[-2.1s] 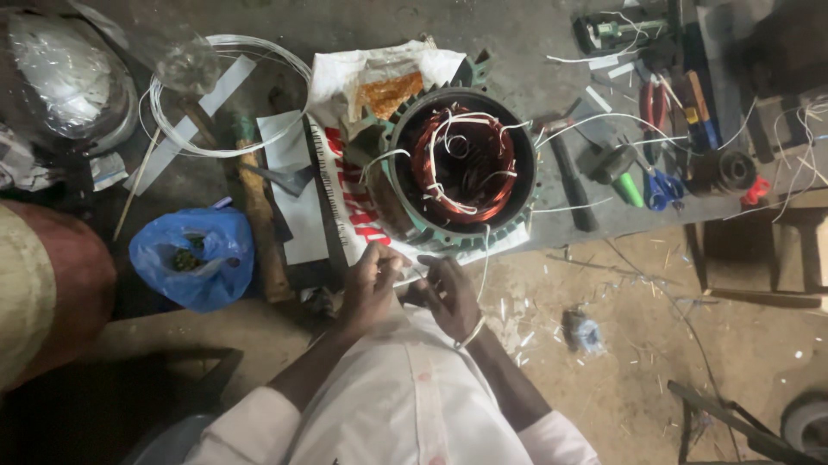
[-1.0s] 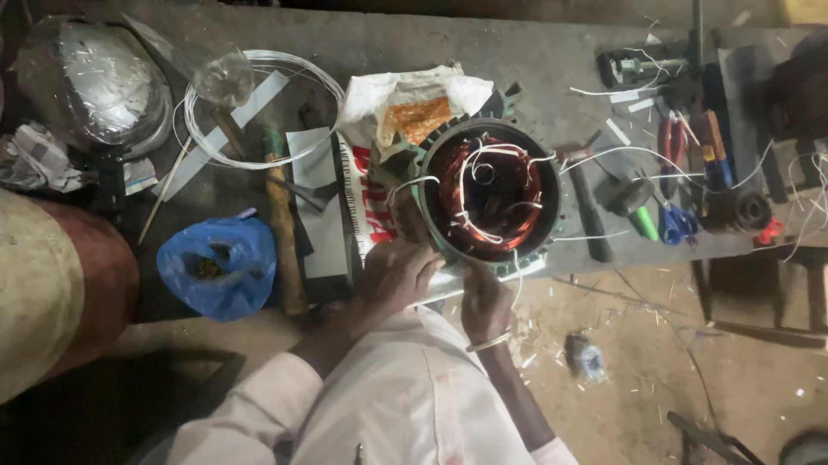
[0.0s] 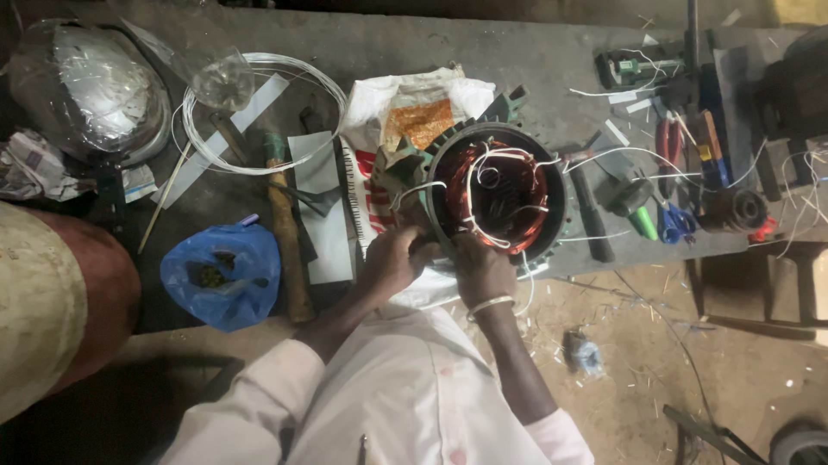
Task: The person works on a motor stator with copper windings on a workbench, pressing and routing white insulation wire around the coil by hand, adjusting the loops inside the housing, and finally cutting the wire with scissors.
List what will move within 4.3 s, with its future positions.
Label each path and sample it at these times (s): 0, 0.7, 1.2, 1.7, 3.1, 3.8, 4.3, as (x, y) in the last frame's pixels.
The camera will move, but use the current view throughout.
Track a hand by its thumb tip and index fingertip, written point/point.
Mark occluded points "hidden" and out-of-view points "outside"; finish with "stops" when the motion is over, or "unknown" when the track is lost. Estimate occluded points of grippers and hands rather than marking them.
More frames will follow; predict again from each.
white lead wire: (530, 287) (540, 270) (447, 249) (444, 246) (447, 222) stops
left hand: (433, 249)/(425, 239) (392, 249)/(387, 251) (361, 275)/(351, 278) (343, 270)/(331, 276) (315, 247)/(295, 259) (386, 218)/(392, 219) (351, 290)/(352, 301)
right hand: (460, 245)/(455, 239) (470, 264)/(463, 253) (463, 251)/(458, 243) (500, 271)/(511, 255) (525, 268)/(546, 261) (396, 233)/(406, 217) (385, 215)/(378, 217)

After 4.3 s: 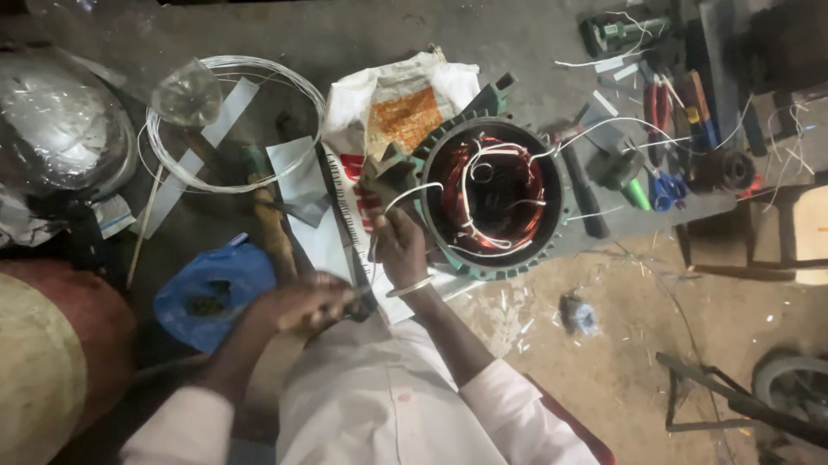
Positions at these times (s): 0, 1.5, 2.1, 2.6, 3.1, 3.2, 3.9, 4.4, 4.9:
white lead wire: (401, 198) (389, 195) (363, 191) (371, 197) (383, 196) (389, 198) (384, 190) (406, 184) (413, 194)
left hand: (351, 295)/(353, 305) (361, 293)/(352, 296) (389, 273)/(386, 273) (412, 239)/(421, 239) (419, 225)/(425, 229) (420, 224)/(419, 226) (421, 222)/(423, 225) (432, 234)/(436, 228) (430, 243)/(433, 234)
right hand: (378, 217)/(370, 218) (365, 305)/(351, 306) (393, 289)/(391, 294) (420, 260)/(411, 273) (408, 283)/(405, 272) (406, 282)/(407, 262) (408, 269)/(407, 245) (408, 246)/(395, 250) (417, 254)/(414, 254)

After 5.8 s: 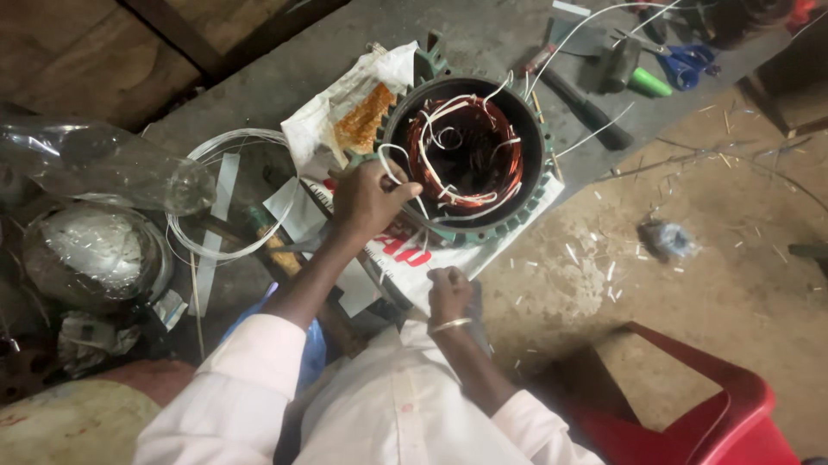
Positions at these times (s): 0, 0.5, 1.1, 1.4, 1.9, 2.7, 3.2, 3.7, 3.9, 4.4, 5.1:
white lead wire: (395, 177) (402, 182) (410, 180) (411, 186) (415, 183) (412, 187) (411, 187) (415, 186) (415, 188) (407, 176) (407, 176)
left hand: (417, 189)/(400, 185) (415, 193)/(406, 186) (414, 161)/(403, 150) (405, 153)/(399, 152) (413, 158)/(405, 160) (403, 154)/(401, 160) (400, 168)/(398, 152) (404, 166)/(398, 153) (405, 161)/(402, 147) (426, 288)/(424, 253) (397, 300)/(409, 308)
right hand: (433, 264)/(433, 272) (447, 294)/(444, 299) (451, 302)/(453, 306) (466, 303)/(467, 299) (421, 258)/(419, 250) (425, 273)/(426, 254) (422, 284)/(432, 247) (422, 293)/(428, 256) (410, 297)/(424, 254) (440, 264)/(428, 247) (433, 248)/(416, 237)

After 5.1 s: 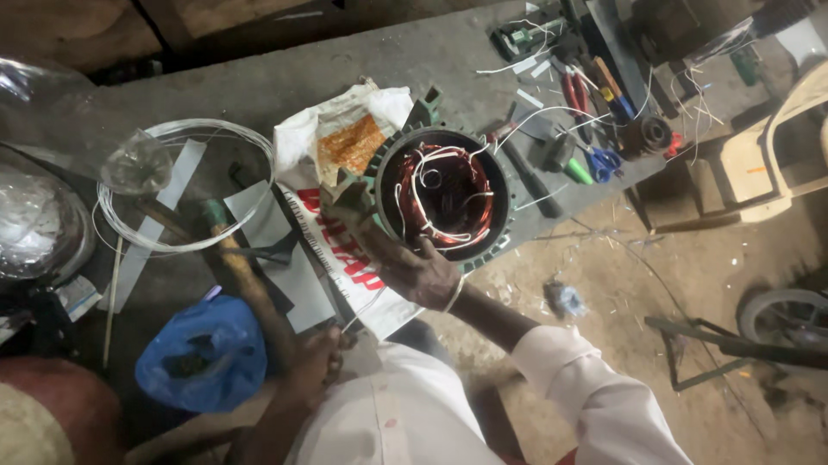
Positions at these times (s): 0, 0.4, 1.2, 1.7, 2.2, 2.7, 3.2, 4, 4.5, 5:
white lead wire: (484, 147) (484, 147) (456, 158) (524, 101) (565, 100) hidden hidden (477, 74) (476, 133) (444, 40)
left hand: (342, 324)/(352, 333) (332, 328)/(333, 320) outside (398, 321)/(390, 307) (525, 266)/(520, 254) (659, 4)/outside outside (357, 35)/(343, 37) (389, 40)/(382, 48) (374, 160)/(374, 161)
right hand: (393, 277)/(379, 264) (414, 287)/(392, 273) (471, 129)/(467, 130) (664, 25)/(664, 24) (760, 45)/(746, 48) (664, 9)/(646, 20) outside outside outside (413, 141)/(393, 141)

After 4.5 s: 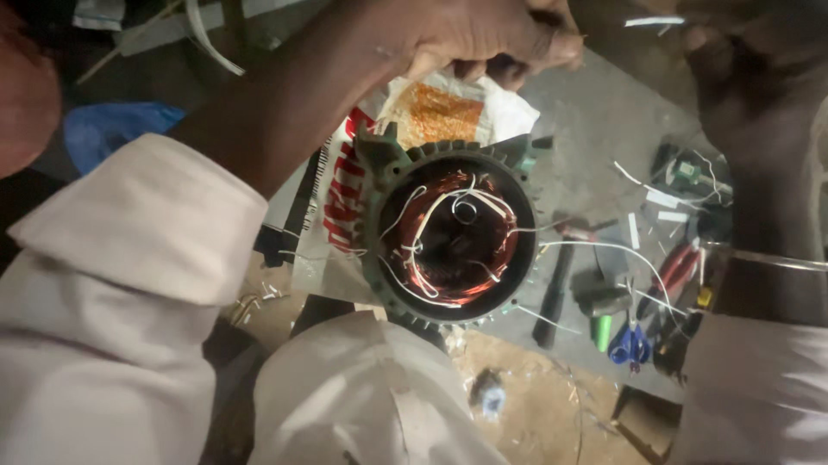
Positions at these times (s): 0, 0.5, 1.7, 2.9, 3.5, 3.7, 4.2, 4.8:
white lead wire: (543, 229) (620, 117) (523, 148) (427, 212) (375, 244) (437, 216) (400, 231) (441, 171)
left hand: (560, 60)/(548, 61) (435, 154)/(434, 154) (362, 264)/(375, 242) (342, 253)/(337, 244) (266, 248)/(257, 241) (265, 272)/(255, 267) (251, 306)/(241, 303) (251, 279)/(249, 273)
right hand: (698, 52)/(690, 40) (487, 174)/(468, 155) (427, 245)/(402, 238) (462, 200)/(440, 176) (429, 232)/(414, 223) (470, 201)/(464, 178) (418, 220)/(415, 198) (489, 202)/(489, 171)

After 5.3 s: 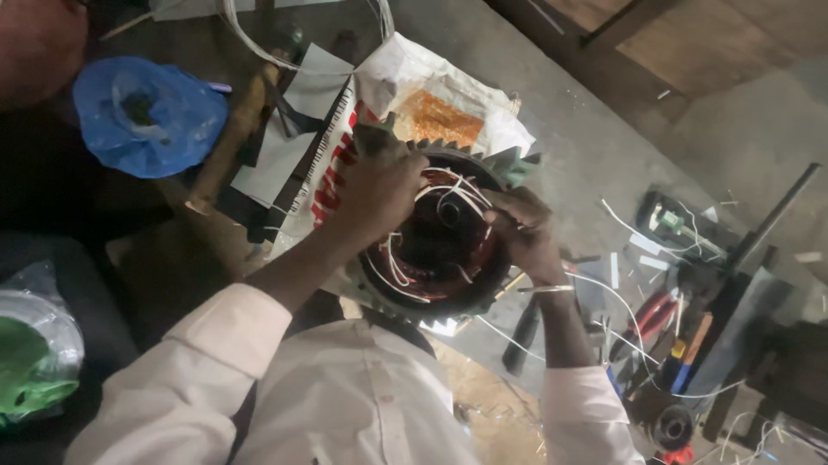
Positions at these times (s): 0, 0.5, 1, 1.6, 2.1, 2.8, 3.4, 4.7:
white lead wire: (446, 173) (441, 174) (431, 179) (407, 178) (441, 175) (441, 195) (435, 179) (435, 179)
left hand: (426, 180)/(423, 158) (407, 180)/(416, 170) (401, 193)/(421, 181) (336, 183)/(352, 165) (336, 237)/(345, 227) (277, 244)/(282, 249) (384, 224)/(393, 182) (344, 213)/(353, 210)
right hand: (486, 216)/(484, 194) (477, 221)/(484, 201) (468, 212)/(455, 177) (457, 198)/(446, 166) (371, 236)/(370, 216) (382, 260)/(383, 240) (489, 225)/(499, 199) (342, 224)/(354, 187)

